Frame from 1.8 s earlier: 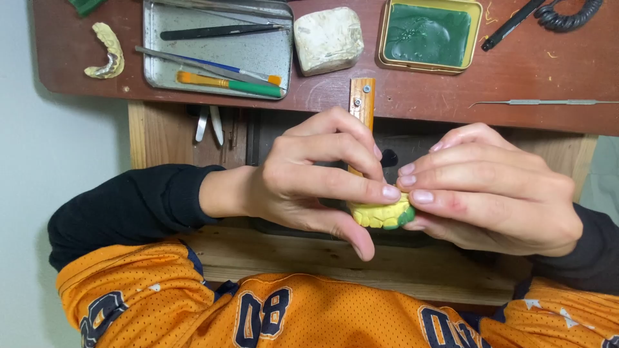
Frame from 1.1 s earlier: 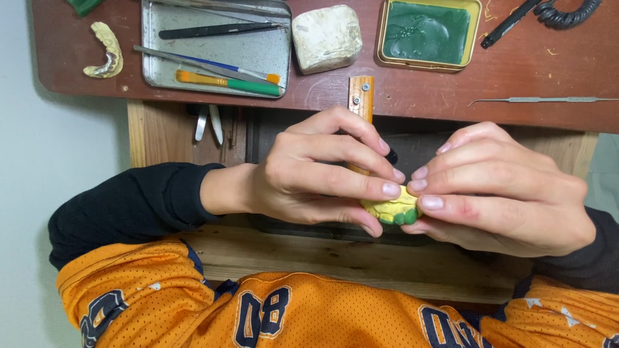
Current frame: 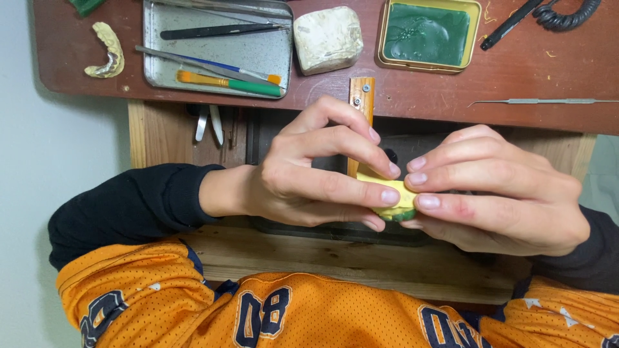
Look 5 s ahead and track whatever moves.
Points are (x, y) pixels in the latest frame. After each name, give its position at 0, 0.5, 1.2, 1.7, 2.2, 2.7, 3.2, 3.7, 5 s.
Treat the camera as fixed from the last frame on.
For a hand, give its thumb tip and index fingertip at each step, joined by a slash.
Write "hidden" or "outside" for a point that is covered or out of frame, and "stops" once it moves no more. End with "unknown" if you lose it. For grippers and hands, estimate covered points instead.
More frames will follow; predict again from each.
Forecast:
yellow dental cast with green wax teeth: (388, 195) (386, 204) (385, 205) (384, 204) (384, 205) (384, 207) (385, 205) (389, 199) (390, 190)
left hand: (382, 221)/(395, 197) (383, 232)/(392, 195) (382, 236)/(392, 186) (383, 235)/(390, 185) (378, 255)/(388, 188) (373, 259)/(388, 192) (378, 257)/(388, 188) (387, 228)/(393, 180) (385, 220)/(393, 191)
right hand: (401, 219)/(422, 201) (403, 221)/(417, 199) (402, 222)/(415, 194) stops

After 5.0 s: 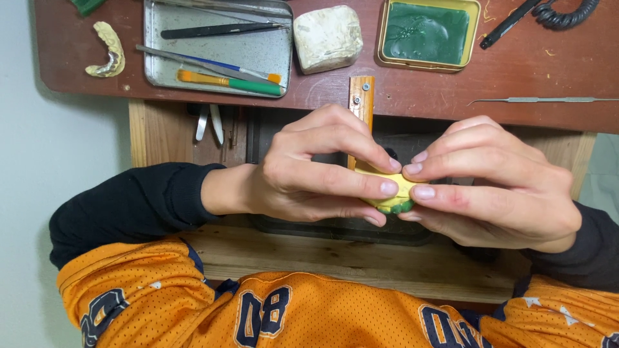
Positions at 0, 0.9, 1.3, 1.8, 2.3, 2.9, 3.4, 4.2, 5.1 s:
yellow dental cast with green wax teeth: (389, 188) (389, 176) (391, 172) (392, 173) (384, 183) (382, 187) (381, 186) (383, 198) (388, 196)
left hand: (384, 218)/(392, 188) (386, 211)/(392, 173) (383, 195)/(392, 174) (385, 210)/(382, 177) (377, 235)/(384, 196) (377, 242)/(386, 206) (378, 240)/(388, 208) (373, 244)/(376, 186) (380, 220)/(381, 176)
right hand: (401, 209)/(415, 190) (410, 185)/(417, 168) (413, 183)/(422, 168) (413, 183)/(424, 169) (406, 194)/(415, 172) (401, 194)/(412, 175) (405, 194)/(414, 175) (405, 202)/(416, 177) (410, 206)/(423, 187)

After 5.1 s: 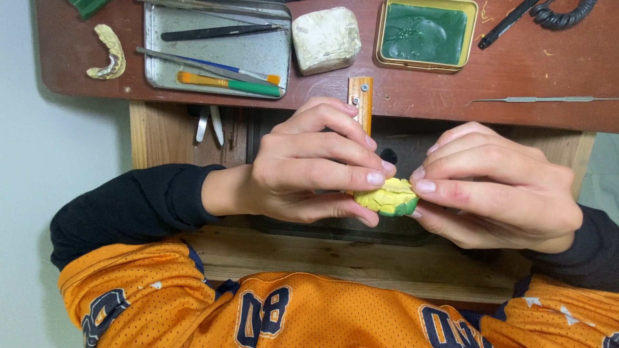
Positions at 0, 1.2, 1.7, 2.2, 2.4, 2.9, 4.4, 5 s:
yellow dental cast with green wax teeth: (386, 196) (385, 182) (377, 175) (371, 175) (368, 183) (361, 178) (366, 168) (369, 172)
metal scalpel: hidden hidden hidden hidden (541, 165) (501, 220) (483, 257) (483, 262)
left hand: (378, 220)/(379, 176) (366, 210)/(410, 132) (371, 199)/(368, 160) (373, 206)/(375, 164) (364, 218)/(368, 166) (380, 211)/(351, 174) (376, 200)/(354, 172) (377, 203)/(357, 175)
right hand: (408, 206)/(421, 187) (415, 185)/(423, 160) unknown

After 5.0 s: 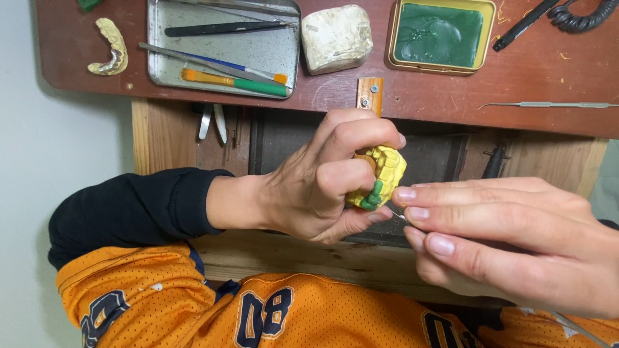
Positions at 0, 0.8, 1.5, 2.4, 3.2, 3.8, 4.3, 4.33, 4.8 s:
yellow dental cast with green wax teeth: (379, 178) (381, 180) (382, 183) (385, 190) (386, 193) (386, 194) (385, 202) stops
metal scalpel: (499, 276) (493, 283) (492, 285) (492, 288) (494, 288) (494, 288) (503, 280) stops
left hand: (386, 211)/(366, 181) (385, 211)/(367, 185) (384, 214)/(369, 188) (380, 221)/(374, 193) (380, 222)/(379, 195) (379, 221)/(379, 197) (379, 226)/(379, 203) (379, 227)/(381, 203) (374, 230)/(384, 202)
right hand: (417, 255)/(421, 237) (424, 258)/(416, 222) (432, 261)/(417, 221) (429, 266)/(415, 228) (432, 265)/(417, 227) (432, 263)/(417, 225) (441, 271)/(431, 232) (440, 269)/(435, 233) (436, 266)/(440, 250)

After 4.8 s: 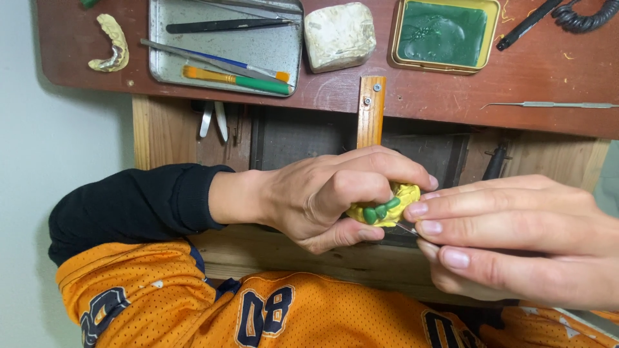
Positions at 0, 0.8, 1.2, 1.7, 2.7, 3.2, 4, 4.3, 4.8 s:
metal scalpel: (503, 277) (502, 281) (501, 281) (497, 283) (525, 215) stops
left hand: (376, 230)/(386, 202) (375, 229)/(385, 201) (376, 229)/(386, 201) (375, 230)/(386, 203) (379, 223)/(394, 194) stops
right hand: (438, 267)/(442, 252) (434, 267)/(438, 256) (433, 264)/(437, 253) (433, 267)/(429, 240) (442, 225)/(473, 211) (439, 220)/(465, 206) (436, 220)/(463, 207) (436, 224)/(463, 211) (438, 223)/(464, 213)

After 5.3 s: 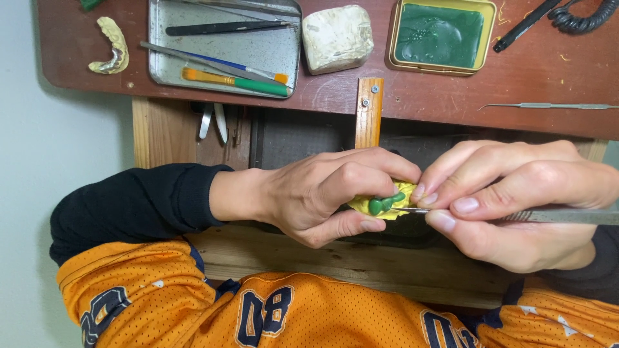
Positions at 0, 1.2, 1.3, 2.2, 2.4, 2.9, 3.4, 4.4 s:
metal scalpel: (520, 216) (536, 248) (529, 250) (525, 227) (525, 226) (526, 223) (525, 221) (521, 274)
left hand: (379, 223)/(392, 195) (373, 219)/(408, 199) (372, 219)/(408, 200) (377, 222)/(406, 194) (377, 221)/(405, 194) (375, 220)/(407, 193) (375, 217)/(410, 195) (384, 225)/(401, 192)
right hand: (433, 223)/(459, 213) (457, 228)/(468, 235) (448, 231)/(447, 216) (439, 230)/(474, 218) (440, 228)/(474, 215) (441, 229)/(475, 217) (441, 227)/(472, 214) (437, 238)/(461, 245)

